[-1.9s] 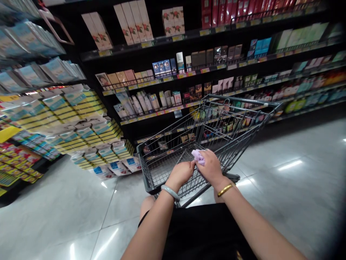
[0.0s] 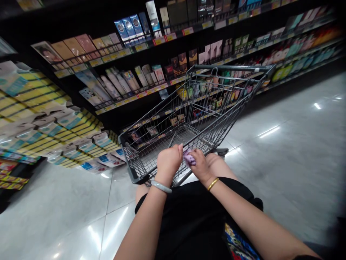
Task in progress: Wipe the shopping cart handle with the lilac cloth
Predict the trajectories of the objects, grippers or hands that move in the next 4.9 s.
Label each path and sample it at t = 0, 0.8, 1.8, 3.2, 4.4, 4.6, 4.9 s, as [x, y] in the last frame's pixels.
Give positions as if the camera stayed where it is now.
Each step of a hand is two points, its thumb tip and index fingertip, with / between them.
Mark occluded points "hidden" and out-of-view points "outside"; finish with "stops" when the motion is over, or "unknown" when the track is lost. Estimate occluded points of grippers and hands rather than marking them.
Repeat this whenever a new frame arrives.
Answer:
lilac cloth: [189, 157] [188, 159] [197, 151] [173, 164] [160, 171] [160, 179] [151, 174]
left hand: [182, 146]/[177, 152] [182, 146]/[176, 152] [182, 146]/[176, 152] [164, 159]/[162, 164] [150, 170]/[151, 176] [150, 171]/[151, 176] [149, 175]/[151, 177]
right hand: [189, 159]/[187, 155] [188, 160]/[186, 156] [197, 153]/[197, 148] [174, 168]/[171, 165] [163, 176]/[157, 172] [163, 180]/[156, 175] [154, 181]/[147, 176]

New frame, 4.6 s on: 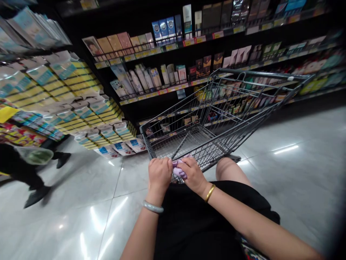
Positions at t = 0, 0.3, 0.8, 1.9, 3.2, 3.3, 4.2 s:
lilac cloth: [179, 170] [173, 163] [168, 169] [175, 178] [195, 158] [196, 154] [194, 143]
left hand: [171, 160]/[170, 166] [169, 164]/[169, 167] [166, 166]/[168, 165] [167, 164]/[170, 163] [185, 158]/[183, 153] stops
right hand: [181, 171]/[176, 165] [175, 169]/[170, 163] [171, 174]/[165, 168] [176, 182]/[171, 180] [197, 163]/[193, 157] [196, 161]/[192, 155] [197, 150]/[192, 142]

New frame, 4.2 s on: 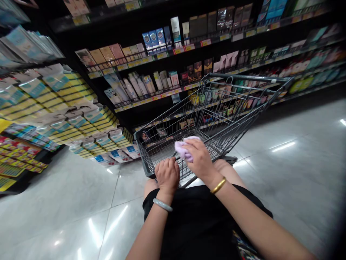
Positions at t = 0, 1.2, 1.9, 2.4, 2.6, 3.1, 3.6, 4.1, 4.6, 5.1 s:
gray wire shopping cart: [200, 127] [201, 127] [199, 128] [200, 128] [201, 127] [202, 129] [204, 128] [210, 129] [210, 128] [207, 118]
lilac cloth: [184, 149] [191, 149] [194, 149] [203, 144] [216, 134] [208, 140] [211, 141] [215, 148] [213, 155] [209, 156]
left hand: [176, 163]/[175, 161] [176, 162]/[175, 159] [176, 162]/[175, 159] [175, 162]/[175, 159] [175, 162]/[175, 159] [176, 162]/[177, 161] [185, 162]/[186, 161] [198, 165]/[202, 159] [192, 163]/[190, 171] [198, 161]/[196, 171]
right hand: [188, 155]/[182, 147] [192, 153]/[188, 148] [196, 153]/[193, 146] [204, 147]/[202, 140] [213, 141]/[211, 133] [207, 144]/[205, 136] [210, 146]/[208, 137] [214, 153]/[212, 144] [211, 160]/[208, 151] [207, 164]/[204, 154]

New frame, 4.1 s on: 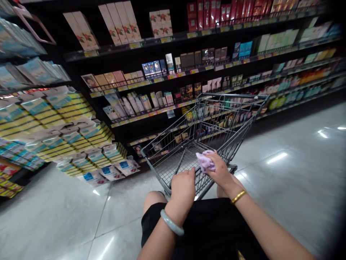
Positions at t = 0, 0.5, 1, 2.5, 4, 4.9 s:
gray wire shopping cart: [200, 143] [200, 143] [197, 133] [216, 138] [217, 136] [217, 141]
lilac cloth: [205, 161] [203, 167] [200, 169] [213, 184] [227, 173] [239, 174]
left hand: [190, 178]/[194, 172] [185, 176]/[183, 185] [191, 174]/[189, 184] [210, 167]/[200, 175] [217, 170]/[207, 177] [232, 177]/[221, 185]
right hand: [204, 165]/[203, 157] [202, 172]/[199, 164] [199, 177]/[195, 167] [213, 187]/[212, 180] [227, 169]/[229, 167] [237, 169]/[241, 164]

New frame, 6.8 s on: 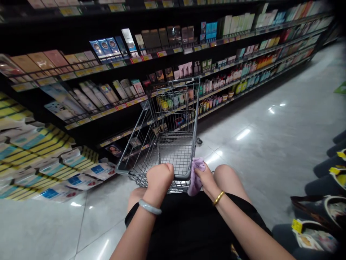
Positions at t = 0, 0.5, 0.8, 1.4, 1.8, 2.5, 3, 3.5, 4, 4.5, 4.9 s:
gray wire shopping cart: [167, 137] [169, 139] [169, 140] [166, 145] [157, 145] [149, 145] [148, 144] [148, 143] [147, 145] [144, 146] [144, 150]
lilac cloth: [196, 175] [205, 176] [212, 166] [211, 160] [208, 169] [198, 159] [197, 158] [197, 174] [197, 168] [187, 150] [182, 150]
left hand: [168, 167]/[167, 172] [181, 169]/[178, 176] [199, 187]/[185, 185] [205, 181]/[191, 183] [199, 169]/[187, 174] [191, 156]/[181, 162] [191, 156]/[181, 163] [191, 156]/[182, 166] [187, 155]/[183, 165] [181, 159]/[179, 165] [159, 172]/[158, 182]
right hand: [194, 166]/[196, 159] [200, 170]/[203, 164] [207, 161]/[209, 154] [204, 154]/[205, 147] [203, 159]/[204, 155] [196, 157]/[199, 150] [196, 159]/[199, 152] [197, 163]/[199, 163] [196, 164]/[200, 155] [191, 156]/[183, 150] [182, 156]/[178, 153]

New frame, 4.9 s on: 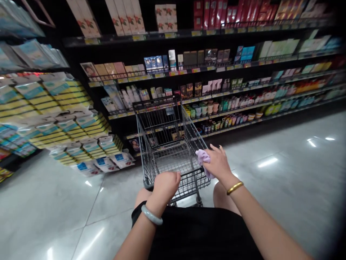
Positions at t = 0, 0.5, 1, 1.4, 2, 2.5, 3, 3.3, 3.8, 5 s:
lilac cloth: [203, 158] [188, 165] [185, 181] [187, 188] [191, 192] [180, 189] [171, 194] [169, 202] [171, 201] [191, 190]
left hand: [180, 172]/[176, 181] [179, 175]/[176, 182] [180, 181]/[178, 185] [182, 178]/[179, 183] [183, 177]/[178, 183] [165, 184]/[164, 190] [163, 186]/[164, 189] [159, 186]/[164, 184] [163, 188]/[165, 184] [163, 186]/[165, 185]
right hand: [203, 163]/[199, 160] [192, 169]/[189, 162] [184, 182]/[183, 174] [189, 190]/[187, 183] [192, 190]/[188, 184] [183, 190]/[178, 185] [175, 194]/[169, 193] [171, 200]/[165, 199] [171, 204]/[165, 203] [193, 190]/[188, 187]

